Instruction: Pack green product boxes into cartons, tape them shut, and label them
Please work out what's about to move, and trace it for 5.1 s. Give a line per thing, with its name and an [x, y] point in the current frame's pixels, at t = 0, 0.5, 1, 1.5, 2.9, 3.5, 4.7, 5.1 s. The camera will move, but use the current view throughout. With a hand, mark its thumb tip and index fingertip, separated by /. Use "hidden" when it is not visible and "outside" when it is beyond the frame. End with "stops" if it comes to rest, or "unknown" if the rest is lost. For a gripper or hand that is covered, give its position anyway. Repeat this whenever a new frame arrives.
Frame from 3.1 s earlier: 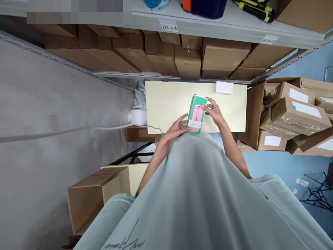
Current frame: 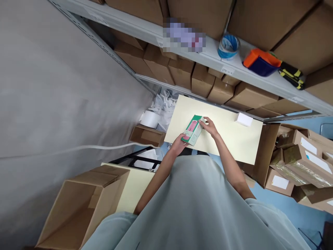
green product box with pink picture: [194, 130] [180, 113] [183, 111] stops
left hand: [186, 134]/[188, 132] [176, 119]/[175, 115] [170, 118]/[169, 115] [160, 136]/[156, 133] outside outside unknown
right hand: [199, 120]/[201, 119] [183, 106]/[187, 101] [183, 113]/[189, 106] [194, 131]/[192, 123] outside outside outside outside

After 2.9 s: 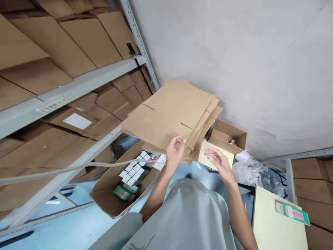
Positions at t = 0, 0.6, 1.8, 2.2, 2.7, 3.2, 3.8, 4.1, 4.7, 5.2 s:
small brown carton with white label: hidden hidden [188, 122] [189, 121] [186, 121] [223, 152] outside outside outside outside
large flattened cardboard sheets: [168, 115] [160, 111] [159, 103] [159, 103] [160, 104] [178, 112] hidden hidden hidden hidden
left hand: [185, 140]/[184, 137] [173, 148]/[173, 140] [161, 123]/[163, 119] [162, 124]/[163, 120] [165, 128]/[167, 123] [220, 189]/[230, 176] [315, 240]/[304, 227] outside outside outside
right hand: [209, 157]/[207, 149] [188, 135]/[191, 130] [181, 120]/[181, 122] [184, 120]/[184, 123] [189, 127]/[190, 131] [245, 181]/[242, 188] outside outside outside outside

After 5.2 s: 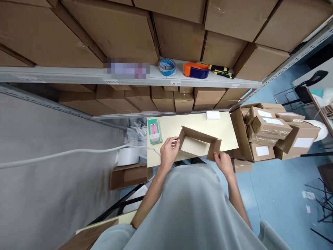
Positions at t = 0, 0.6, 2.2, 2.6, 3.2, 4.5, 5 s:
small brown carton with white label: [198, 143] [202, 131] hidden [198, 134] [202, 131] stops
left hand: [178, 140]/[178, 139] [187, 136]/[185, 134] unknown
right hand: [215, 152]/[216, 160] [216, 133]/[216, 129] unknown

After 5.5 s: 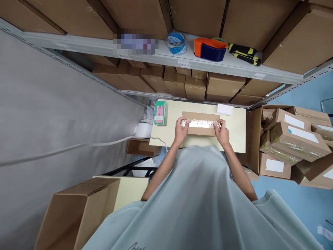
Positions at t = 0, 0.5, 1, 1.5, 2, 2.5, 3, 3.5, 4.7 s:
small brown carton with white label: [201, 124] [201, 128] [209, 129] [200, 129] [197, 128] stops
orange and blue tape dispenser: [210, 49] [210, 49] [210, 49] [210, 49] [210, 49] [210, 49] [209, 46] [209, 58] [210, 137]
left hand: [188, 121]/[186, 121] [189, 125]/[187, 124] [195, 126]/[193, 126] [188, 125]/[185, 124] [184, 124]/[182, 123] [184, 100]/[183, 98] [199, 57]/[197, 52] [192, 77]/[188, 69] [187, 141]/[189, 142]
right hand: [215, 125]/[217, 123] [216, 131]/[218, 128] [222, 132]/[224, 128] [215, 130]/[217, 127] [212, 128]/[212, 126] [210, 105]/[212, 101] [207, 52]/[213, 45] [207, 71]/[211, 64] [211, 143]/[211, 142]

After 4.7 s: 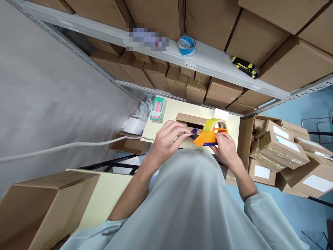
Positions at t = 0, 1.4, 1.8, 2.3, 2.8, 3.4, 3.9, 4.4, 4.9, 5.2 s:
orange and blue tape dispenser: [210, 134] [210, 142] [211, 148] [212, 152] [208, 146] [196, 123] [193, 121] [191, 122] [194, 123] [195, 124]
left hand: [188, 133]/[190, 135] [187, 140]/[187, 141] [185, 146]/[187, 143] [175, 156]/[184, 161] [162, 138]/[162, 141] [168, 120]/[167, 120] [170, 121]/[168, 122] [177, 124]/[176, 124] [175, 121]/[181, 124] [171, 116]/[174, 117]
right hand: [209, 141]/[209, 139] [215, 146]/[210, 147] [217, 150]/[212, 152] [218, 152]/[214, 156] [213, 154]/[216, 153] [196, 127]/[204, 128] [193, 124]/[201, 126] [190, 125]/[199, 126] stops

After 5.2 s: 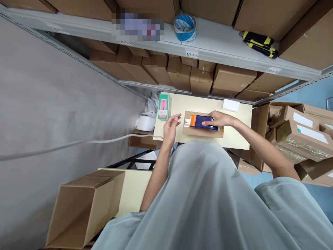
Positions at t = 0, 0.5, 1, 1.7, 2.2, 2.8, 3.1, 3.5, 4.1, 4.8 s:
left hand: [178, 116]/[181, 116] [188, 121]/[186, 124] [187, 121]/[185, 125] [182, 126]/[180, 126] [182, 129]/[181, 131] [185, 129]/[184, 130] [181, 124]/[180, 127] [168, 120]/[167, 119] [160, 113]/[161, 115] [167, 117]/[166, 119]

